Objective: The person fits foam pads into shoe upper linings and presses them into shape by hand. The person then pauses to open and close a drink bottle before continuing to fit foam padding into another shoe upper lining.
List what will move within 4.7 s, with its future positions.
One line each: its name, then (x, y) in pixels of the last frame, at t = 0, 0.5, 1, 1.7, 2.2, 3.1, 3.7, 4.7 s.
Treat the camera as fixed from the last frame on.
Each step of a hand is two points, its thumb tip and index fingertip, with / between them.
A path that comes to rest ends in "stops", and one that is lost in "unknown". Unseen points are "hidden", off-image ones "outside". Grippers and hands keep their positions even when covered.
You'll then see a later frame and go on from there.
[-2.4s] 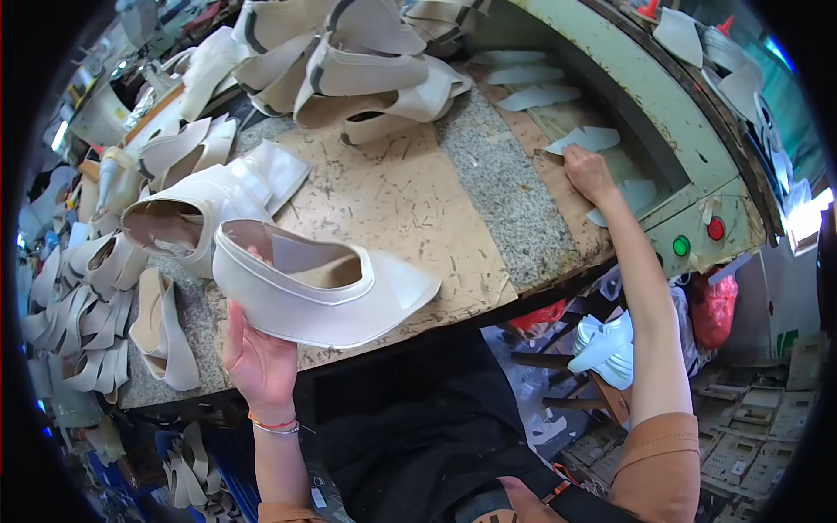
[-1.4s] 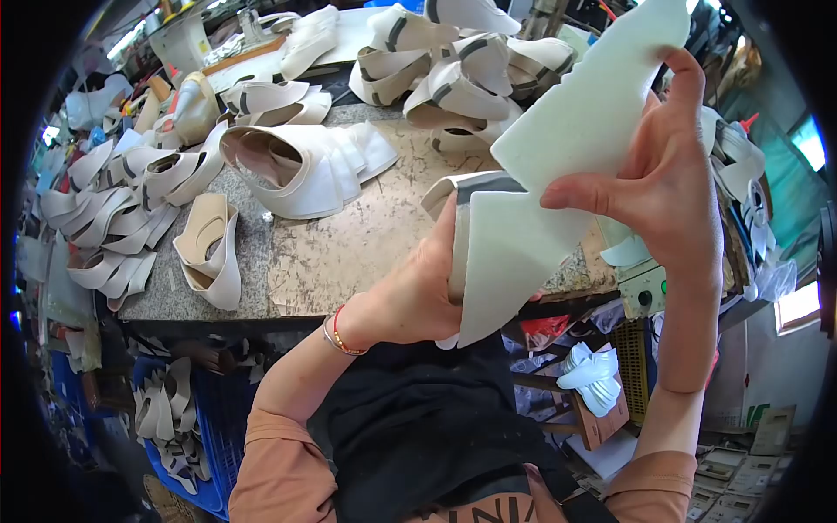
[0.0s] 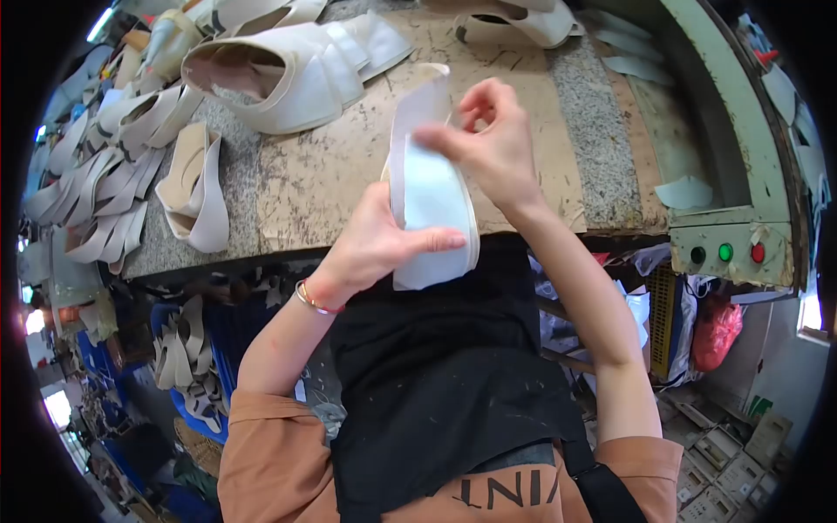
cream shoe upper with tan lining: (418, 157) (452, 103) (391, 209) (420, 243) (406, 238) (446, 81) (521, 63) (488, 131)
pale blue notched foam pad: (434, 209) (474, 94) (389, 100) (411, 156) (384, 135) (541, 37) hidden (443, 161)
left hand: (462, 251)/(459, 206) (501, 156)/(505, 116) (394, 124)/(408, 117) (379, 193)/(371, 194) (378, 162)/(363, 165) (429, 50)/(434, 40) (424, 35)/(462, 35) (403, 169)/(409, 161)
right hand: (427, 130)/(461, 120) (510, 84)/(503, 95) (443, 114)/(445, 105) (451, 155)/(436, 128) (407, 139)/(382, 120) (459, 196)/(436, 149) (555, 40)/(531, 35) (467, 176)/(464, 173)

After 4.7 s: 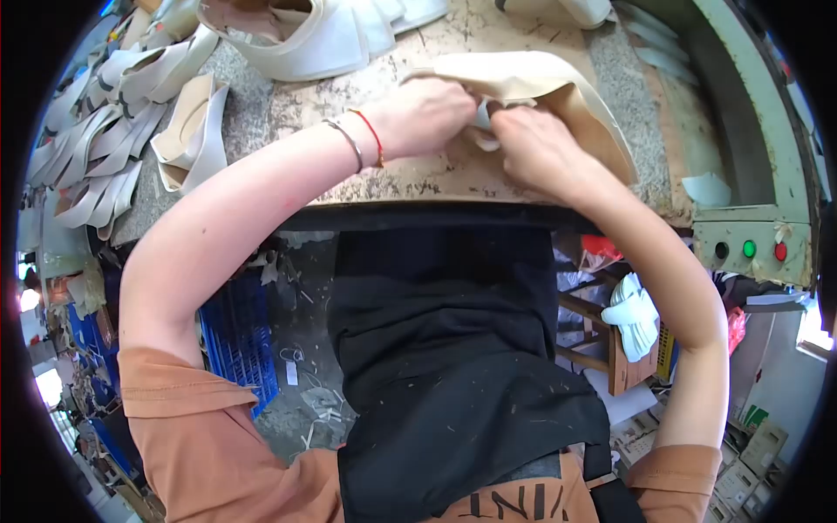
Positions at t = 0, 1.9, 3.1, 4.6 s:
cream shoe upper with tan lining: (536, 92) (485, 122) (321, 88) (474, 142)
left hand: (438, 122)/(446, 115) (444, 98)/(441, 96) (396, 129)/(399, 100) (459, 83)/(445, 60)
right hand: (510, 137)/(505, 134) (510, 179)/(494, 152) (397, 145)/(388, 120) (528, 101)/(511, 92)

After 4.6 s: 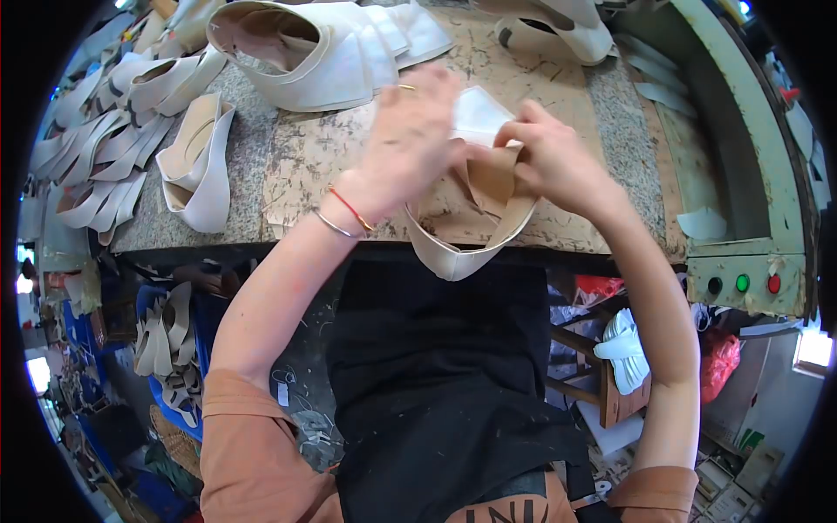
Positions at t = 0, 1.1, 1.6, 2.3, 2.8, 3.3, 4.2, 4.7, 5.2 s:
cream shoe upper with tan lining: (471, 190) (489, 170) (441, 186) (461, 172) (192, 148) (178, 157) stops
cream shoe upper with dark heel strip: (290, 55) (290, 55) (290, 55) (290, 55) (290, 55) (313, 22) (538, 87) outside (462, 126)
cream shoe upper with tan lining: hidden hidden hidden hidden hidden hidden (437, 106) (331, 173) (341, 182)
left hand: (460, 126)/(447, 102) (500, 112)/(492, 100) (422, 120)/(440, 96) (472, 262)/(455, 256) (222, 185)/(201, 170) (216, 8)/outside (331, 54)/(381, 60) (208, 271)/(227, 281) (314, 119)/(338, 145)
right hand: (526, 145)/(510, 136) (525, 177)/(542, 137) (450, 199)/(430, 150) (491, 118)/(510, 84) (501, 109)/(514, 79) (255, 25)/(258, 9) (614, 62)/(585, 25) unknown

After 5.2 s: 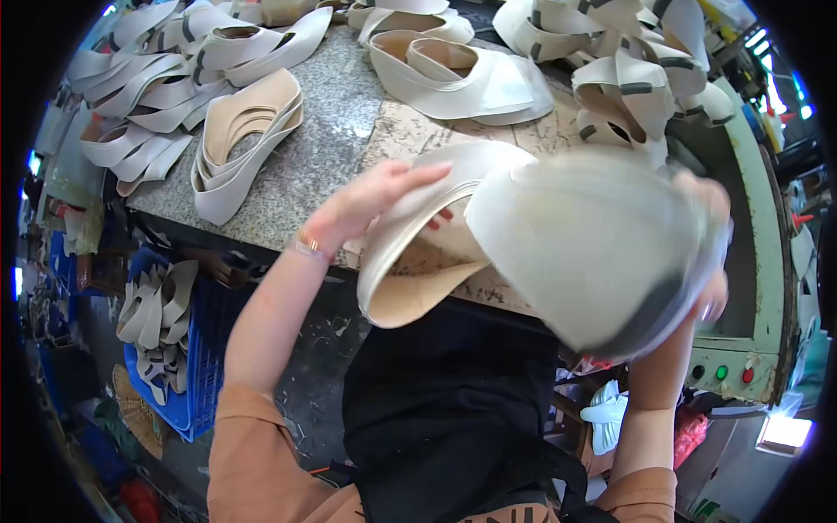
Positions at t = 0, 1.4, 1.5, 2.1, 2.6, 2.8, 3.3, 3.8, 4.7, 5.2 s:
cream shoe upper with dark heel strip: (595, 248) (686, 353) (686, 374) (523, 196) (565, 114) (635, 151) (666, 214) (641, 250) (559, 258) (593, 203)
cream shoe upper with tan lining: (425, 229) (432, 68) (415, 63) stops
pale blue notched foam pad: hidden hidden hidden (717, 326) (759, 321) (784, 323) hidden (765, 315) (610, 327) (624, 280)
left hand: (448, 175)/(448, 200) outside outside (462, 171)/(505, 173) (664, 84)/(653, 87) (707, 185)/(699, 138) (695, 298)/(727, 202) (639, 430)/(707, 263) (564, 372)/(578, 312) (587, 216)/(588, 205)
right hand: (684, 283)/(676, 222) (696, 430)/(690, 428) (710, 421)/(703, 396) (687, 330)/(691, 326) (756, 301)/(756, 296) (790, 293)/(790, 257) unknown

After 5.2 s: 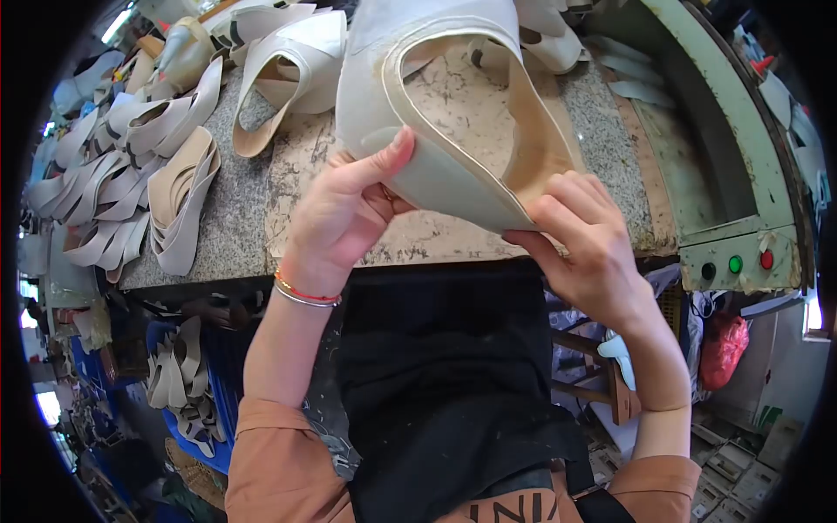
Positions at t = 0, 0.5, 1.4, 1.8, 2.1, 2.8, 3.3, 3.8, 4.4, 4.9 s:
cream shoe upper with dark heel strip: (451, 118) (412, 208) (425, 255) (446, 285) (444, 149) (497, 116) (421, 249) (505, 144) (527, 166) (408, 172)
pale blue notched foam pad: (438, 177) (465, 147) (441, 140) (358, 282) (520, 92) hidden hidden (455, 173) hidden hidden
left hand: (388, 133)/(412, 121) (533, 203)/(521, 158) (412, 176)/(412, 170) (373, 255)/(399, 217) (418, 90)/(429, 88) (421, 36)/(455, 47) (415, 278)/(379, 231) (422, 191)/(427, 182) (438, 165)/(435, 157) (403, 167)/(402, 150)
right hand: (513, 238)/(525, 215) (489, 89)/(468, 115) (463, 165)/(463, 127) (501, 228)/(476, 207) (473, 242)/(456, 203) (574, 82)/(520, 75) (485, 284)/(474, 242) (485, 189)/(479, 185) (488, 196)/(464, 172) (455, 188)/(428, 169)

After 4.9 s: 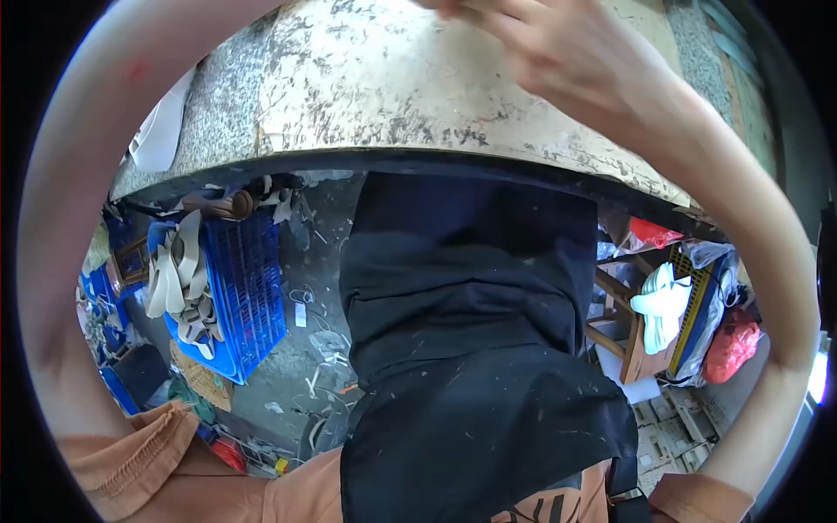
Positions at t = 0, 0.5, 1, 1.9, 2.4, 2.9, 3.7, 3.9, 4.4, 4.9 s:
cream shoe upper with dark heel strip: (477, 24) (534, 44) (482, 17) (284, 25) (663, 41) (563, 4) (508, 104) (519, 85) (534, 80) (478, 63)
left hand: (470, 15)/outside (489, 35)/(494, 27) outside (354, 10)/(360, 0) (531, 89)/(521, 78) (533, 86)/(540, 63) (481, 60)/(496, 13) (528, 30)/(526, 12) (549, 16)/outside outside
right hand: (545, 59)/(508, 25) (529, 111)/(516, 74) (466, 97)/(460, 44) (345, 74)/(343, 64) (583, 111)/(582, 85) (637, 126)/(640, 55) (591, 52)/(592, 51) (590, 41)/(600, 48) (588, 114)/(594, 68) (497, 55)/outside

